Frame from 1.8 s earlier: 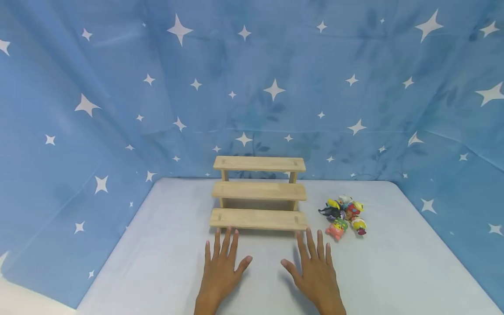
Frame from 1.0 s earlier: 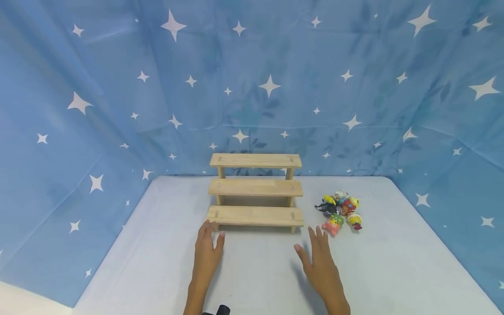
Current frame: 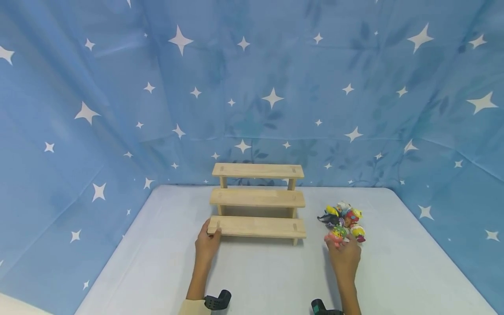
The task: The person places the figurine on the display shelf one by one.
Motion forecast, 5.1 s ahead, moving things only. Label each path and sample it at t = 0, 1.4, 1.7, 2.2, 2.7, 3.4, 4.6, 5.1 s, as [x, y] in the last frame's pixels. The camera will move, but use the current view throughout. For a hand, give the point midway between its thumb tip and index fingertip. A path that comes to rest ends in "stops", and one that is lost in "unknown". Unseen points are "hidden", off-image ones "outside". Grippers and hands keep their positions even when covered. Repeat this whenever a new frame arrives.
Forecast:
pink and green figurine: [337, 235] [336, 234] [334, 235] [332, 234] [331, 234] [332, 224] [330, 234] [334, 230]
right hand: [343, 238] [343, 235] [342, 237] [340, 238] [339, 236] [341, 223] [333, 229] [344, 226]

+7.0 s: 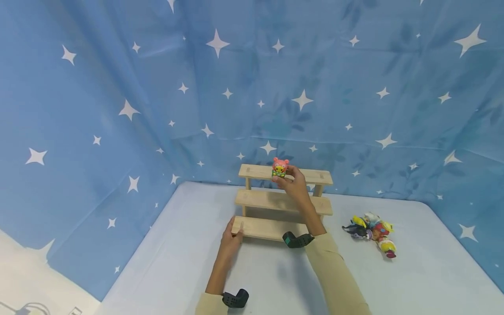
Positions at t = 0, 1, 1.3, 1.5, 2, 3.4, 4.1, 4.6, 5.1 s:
pink and green figurine: [280, 169] [263, 164] stops
right hand: [282, 171] [266, 168] [265, 167] [264, 166] [265, 167] [265, 166] [272, 172] [280, 180] [299, 196]

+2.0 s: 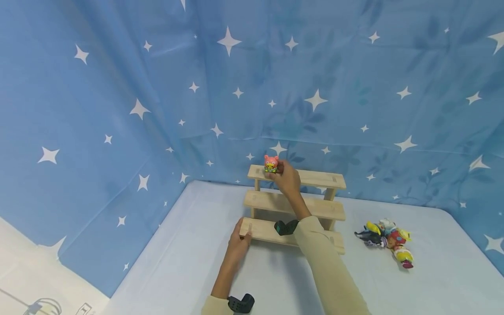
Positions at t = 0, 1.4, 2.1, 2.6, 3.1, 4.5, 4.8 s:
right hand: [275, 168] [275, 168] [283, 174] [290, 183] [310, 200] [416, 253] [418, 254]

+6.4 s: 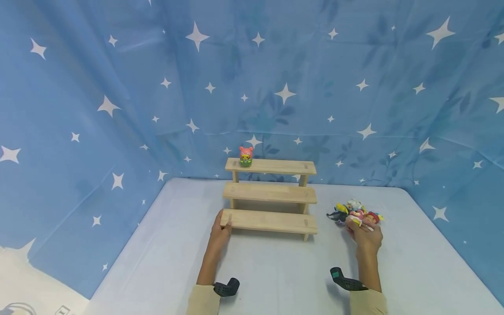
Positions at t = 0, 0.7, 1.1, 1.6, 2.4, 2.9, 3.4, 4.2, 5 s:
pink bear figurine in white and yellow: [359, 220] [345, 209] [338, 200] [330, 178] [312, 164] [299, 156] [294, 156] stops
right hand: [361, 220] [349, 208] [342, 200] [333, 180] [313, 168] [302, 160] [298, 159] stops

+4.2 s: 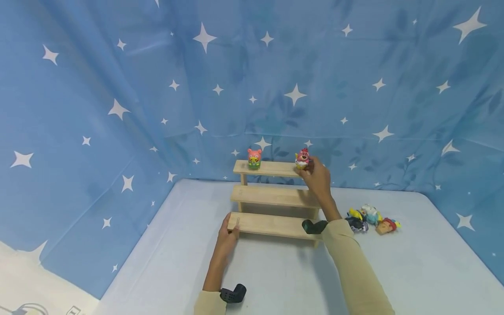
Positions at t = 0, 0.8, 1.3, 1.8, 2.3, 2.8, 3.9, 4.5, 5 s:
black and purple Kuromi figurine: [358, 225] [358, 225] [358, 225] [358, 225] [358, 225] [358, 225] [359, 227] [365, 233] [358, 235]
right hand: [307, 164] [307, 163] [307, 164] [312, 172] [330, 190] [365, 217] [366, 225] [365, 229] [374, 227]

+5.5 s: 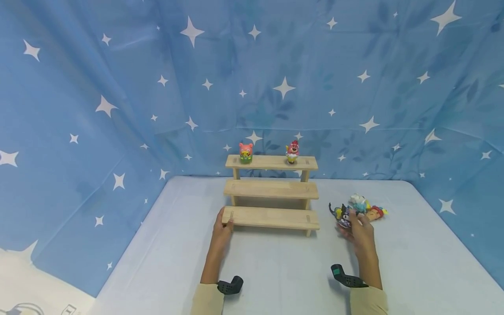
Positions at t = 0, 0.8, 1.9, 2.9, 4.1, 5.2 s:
black and purple Kuromi figurine: [345, 219] [344, 209] [304, 184] [247, 179] stops
right hand: [356, 212] [350, 207] [306, 186] [252, 183] stops

